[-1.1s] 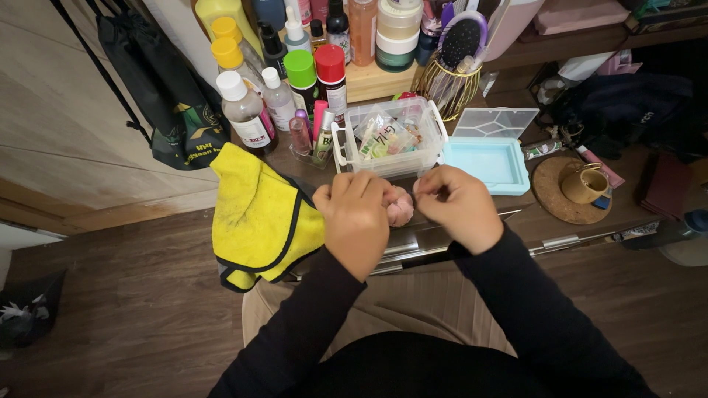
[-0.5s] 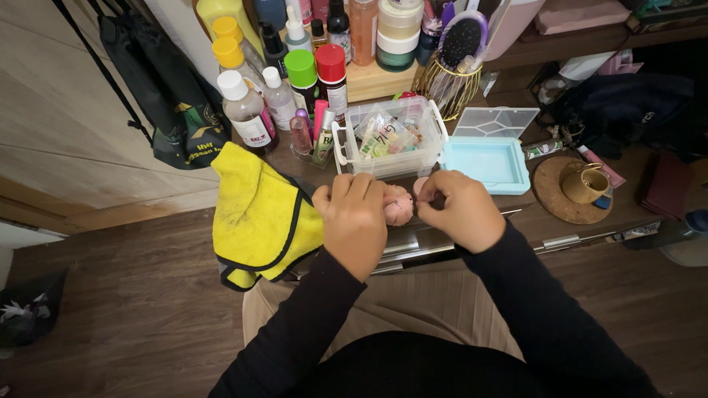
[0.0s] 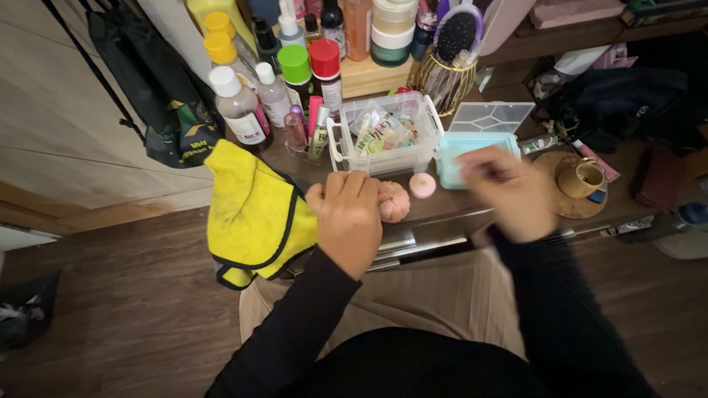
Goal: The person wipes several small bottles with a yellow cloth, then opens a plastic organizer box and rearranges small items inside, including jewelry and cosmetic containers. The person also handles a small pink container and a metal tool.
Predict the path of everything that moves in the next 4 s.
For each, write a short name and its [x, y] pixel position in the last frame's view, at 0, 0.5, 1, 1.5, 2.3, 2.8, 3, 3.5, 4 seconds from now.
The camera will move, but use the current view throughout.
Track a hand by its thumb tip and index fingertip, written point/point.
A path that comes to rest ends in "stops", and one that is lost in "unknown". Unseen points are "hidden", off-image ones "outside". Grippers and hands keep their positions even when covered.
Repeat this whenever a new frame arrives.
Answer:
thin metal pin: hidden hidden hidden hidden [389, 190] [420, 182] [418, 183] hidden hidden
small bunch of metal pins: hidden hidden hidden [381, 202] [365, 197] hidden hidden hidden hidden
left hand: [379, 191]/[375, 197] [386, 190]/[377, 206] [384, 187]/[372, 201] [388, 183]/[379, 192] [390, 175]/[386, 190] [379, 199]/[377, 208] [384, 202]/[383, 208] [383, 205]/[386, 203] [372, 211]/[382, 211]
right hand: [461, 175]/[461, 161] [522, 210]/[522, 208] [530, 194]/[534, 201] [412, 194]/[419, 184] [406, 185]/[405, 177] [399, 182]/[400, 176] [395, 183]/[394, 176] [395, 190]/[390, 189] [400, 196]/[385, 191]

